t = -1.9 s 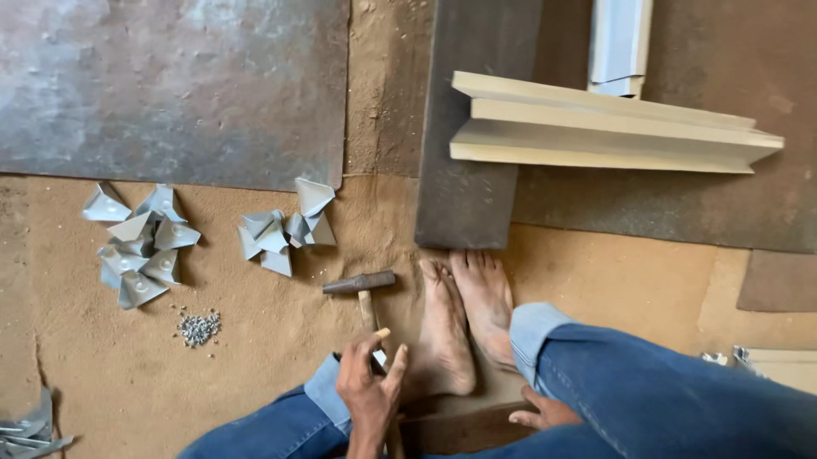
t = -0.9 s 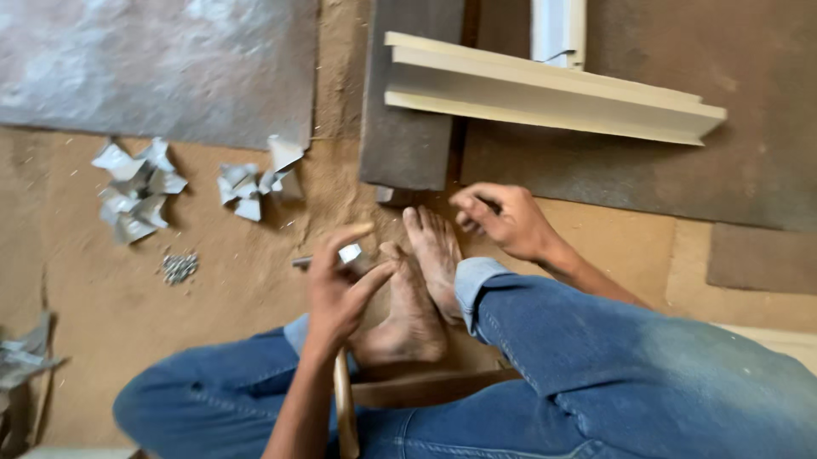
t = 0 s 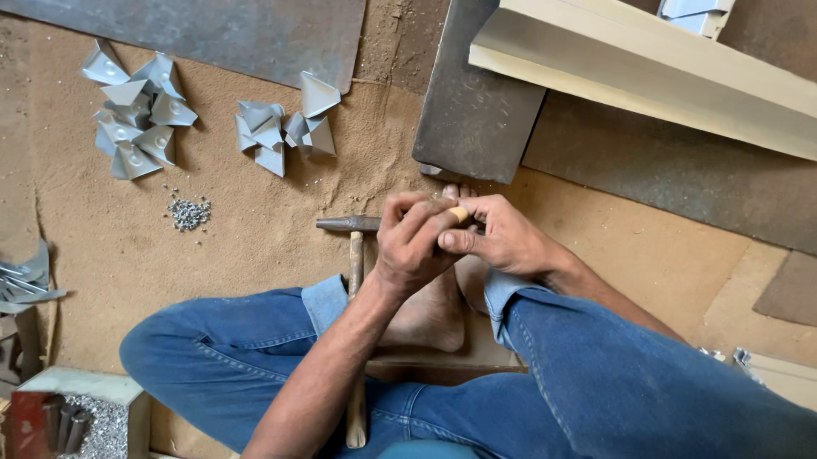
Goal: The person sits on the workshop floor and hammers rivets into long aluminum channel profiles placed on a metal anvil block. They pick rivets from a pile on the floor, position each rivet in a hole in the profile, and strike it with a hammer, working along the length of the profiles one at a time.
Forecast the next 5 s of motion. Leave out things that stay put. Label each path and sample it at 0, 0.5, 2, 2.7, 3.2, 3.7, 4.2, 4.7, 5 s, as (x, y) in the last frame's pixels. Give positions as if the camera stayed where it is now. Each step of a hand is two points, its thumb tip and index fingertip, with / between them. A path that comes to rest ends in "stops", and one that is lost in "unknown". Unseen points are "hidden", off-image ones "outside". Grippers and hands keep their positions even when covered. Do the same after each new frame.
long cream metal channel profile: (645, 73) (645, 73) (611, 127) (614, 133) (627, 128) (622, 130) (622, 122) (623, 119) (594, 11)
wooden-handled hammer: (356, 293) (356, 293) (356, 293) (361, 306) (305, 141) (294, 134) (300, 162) (322, 294) (340, 315)
small folded metal corner bracket: (431, 217) (439, 204) (398, 101) hidden hidden hidden hidden hidden hidden
left hand: (468, 229)/(461, 203) (450, 229)/(440, 177) (408, 127)/(403, 75) (370, 267)/(343, 244) (318, 154)/(297, 129) (310, 140)/(301, 129) (328, 151)/(323, 144) (336, 280)/(332, 282) (228, 215)/(209, 212)
right hand: (446, 239)/(435, 235) (435, 219)/(413, 205) (427, 139)/(455, 82) (374, 104)/(389, 49) (366, 94)/(384, 41) (360, 98)/(376, 46) (369, 92)/(381, 47) (357, 97)/(376, 53) (397, 131)/(401, 100)

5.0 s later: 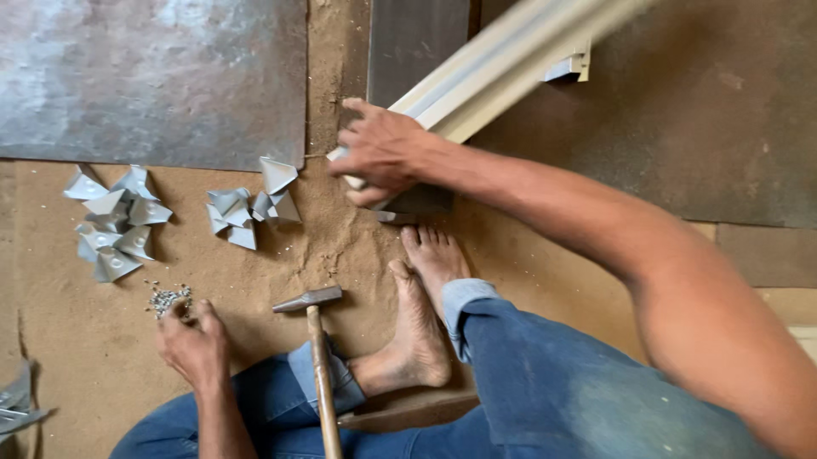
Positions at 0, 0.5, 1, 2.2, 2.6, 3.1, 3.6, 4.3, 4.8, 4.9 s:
long cream metal channel profile: (492, 70) (413, 105) (408, 132) (484, 159) (449, 164) (442, 161) (436, 169) (439, 151) (432, 152) (436, 146)
wooden-handled hammer: (322, 370) (322, 370) (322, 370) (322, 370) (333, 380) (406, 332) (411, 301) (416, 287) (418, 306) (435, 321)
left hand: (203, 303)/(184, 304) (174, 301)/(167, 305) (182, 303)/(165, 297) (439, 218)/(422, 213) (327, 350)/(296, 325) (384, 349)/(365, 331) (376, 326)/(360, 324) (379, 305)/(354, 309) (378, 334)/(366, 322) (392, 332)/(381, 322)
right hand: (349, 193)/(348, 167) (369, 192)/(385, 126) (371, 189)/(399, 136) (457, 222)/(491, 176) (409, 231)/(447, 185) (403, 232)/(436, 191) (401, 233)/(434, 194) (406, 227)/(433, 179) (420, 231)/(421, 181) (423, 227)/(424, 182)

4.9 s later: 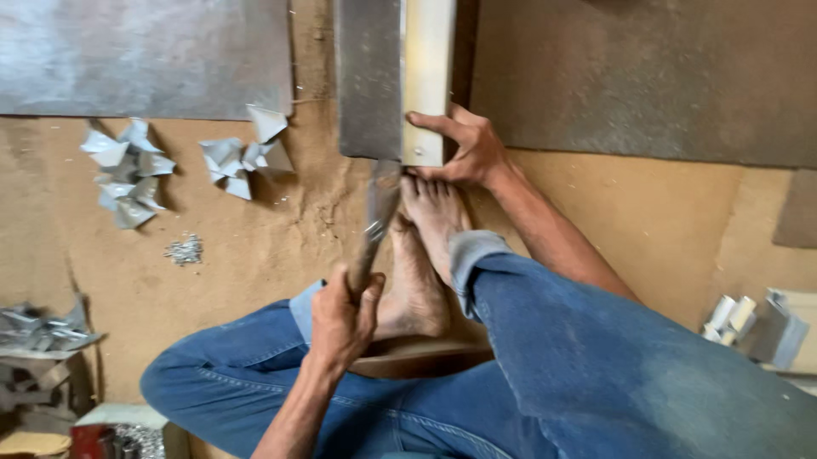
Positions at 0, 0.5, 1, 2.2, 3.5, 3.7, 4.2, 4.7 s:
long cream metal channel profile: (428, 77) (427, 80) (426, 80) (398, 83) (403, 54) (370, 77) (368, 79) (362, 97)
wooden-handled hammer: (363, 261) (368, 230) (399, 260) (296, 253) stops
left hand: (376, 278)/(365, 266) (377, 240)/(363, 237) (390, 269)/(372, 256) (158, 230)/(144, 217) (405, 133)/(353, 89) (371, 162)/(318, 114) (367, 156)/(349, 125) (369, 165)/(348, 133)
right hand: (418, 170)/(414, 119) (415, 174)/(413, 120) (412, 176)/(414, 118) (411, 163)/(421, 110) (441, 11)/(463, 0) (398, 10)/(403, 44) (377, 31)/(395, 50) (372, 174)/(354, 111)

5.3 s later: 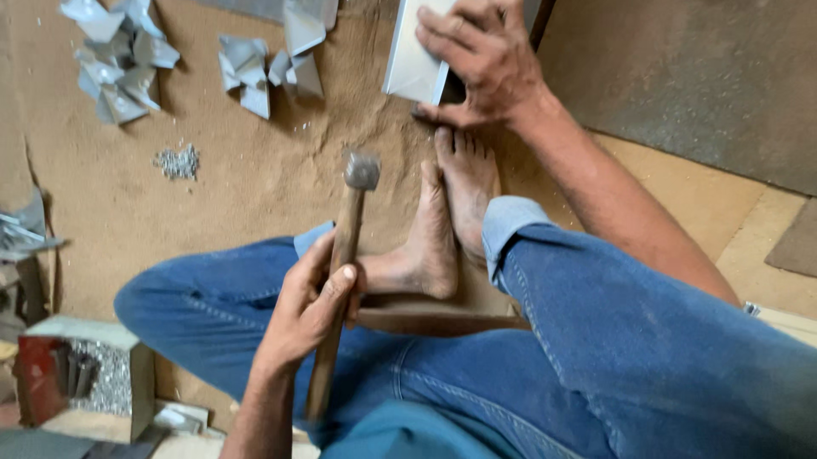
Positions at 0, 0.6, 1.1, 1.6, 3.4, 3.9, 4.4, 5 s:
long cream metal channel profile: (421, 48) (418, 55) (426, 53) (426, 51) hidden hidden (464, 8) outside
wooden-handled hammer: (338, 280) (378, 200) (414, 337) (381, 225) (392, 109) (335, 93) (385, 143) (324, 246)
left hand: (351, 277)/(353, 244) (383, 209)/(356, 200) (410, 274)/(386, 253) (400, 183)/(381, 173) (430, 115)/(399, 108) (399, 86)/(360, 99) (410, 140)/(393, 131) (198, 132)/(175, 119)
right hand: (429, 106)/(431, 35) (437, 93)/(435, 33) (439, 99)/(433, 18) (441, 97)/(436, 18) unknown

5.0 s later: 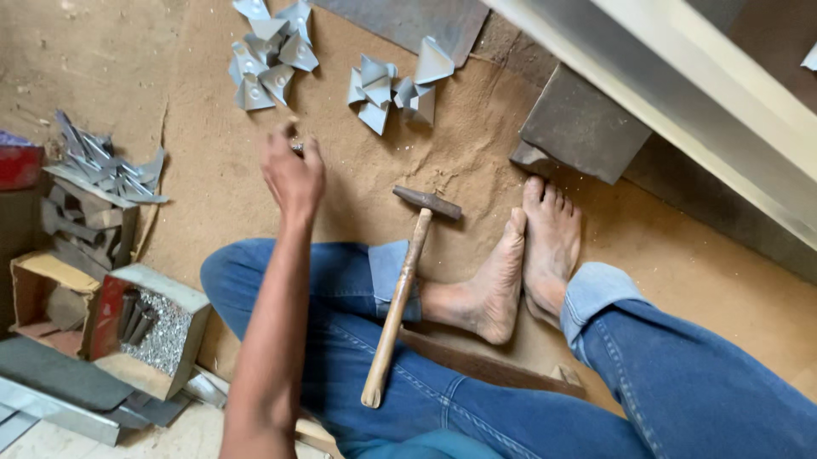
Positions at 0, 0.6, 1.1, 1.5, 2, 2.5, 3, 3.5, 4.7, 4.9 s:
long cream metal channel profile: (696, 83) (710, 93) (710, 93) (710, 93) (757, 104) (786, 154) (782, 153) (780, 158) outside outside
small folded metal corner bracket: (277, 83) (477, 215) (605, 201) (611, 219) (523, 157) (524, 66) (517, 62) (505, 63) (636, 203) (599, 206)
left hand: (312, 141)/(296, 125) (440, 206)/(449, 198) (577, 229)/(601, 174) (588, 239)/(620, 197) (524, 181)/(518, 125) (520, 93)/(537, 37) (515, 93)/(532, 40) (506, 90)/(515, 35) (581, 232)/(624, 199) (575, 236)/(607, 195)
right hand: (554, 206)/(571, 173) (651, 249)/(666, 208) (592, 217)/(586, 209) (617, 233)/(572, 208) (576, 30)/outside (551, 114)/(577, 50) (553, 111)/(576, 53) (552, 116)/(576, 56) (617, 239)/(578, 212) (586, 247)/(562, 219)

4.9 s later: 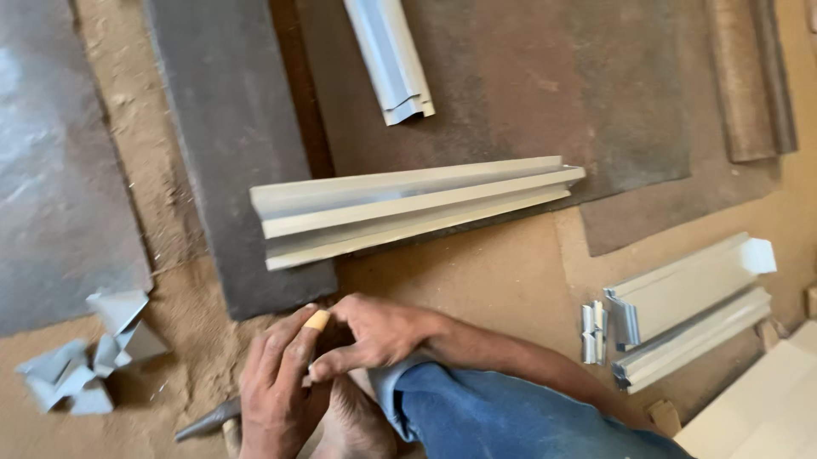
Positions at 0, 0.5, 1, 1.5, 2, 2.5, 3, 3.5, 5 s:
long cream metal channel profile: (416, 204) (428, 193) (429, 193) (429, 190) (399, 196) (388, 185) (387, 191) (384, 186) (406, 170)
wooden-handled hammer: (227, 427) (227, 427) (227, 427) (227, 427) (227, 427) (227, 427) (227, 427) outside (120, 386)
small folded metal corner bracket: (307, 335) (267, 382) (270, 373) (259, 358) (171, 302) (184, 258) (191, 243) hidden hidden
left hand: (327, 353)/(311, 318) (301, 360)/(268, 340) (297, 352)/(262, 335) (293, 347)/(246, 323) (215, 304)/(159, 274) (209, 272)/(178, 230) (212, 262)/(194, 241) (259, 436)/(237, 421) (126, 336)/(158, 341)
right hand: (322, 372)/(306, 352) (316, 184)/(336, 179) (323, 151)/(369, 186) (328, 147)/(344, 156) (250, 276)/(237, 208) (238, 265)/(243, 218) (204, 285)/(182, 227) (169, 254)/(159, 197) (183, 246)/(180, 204)

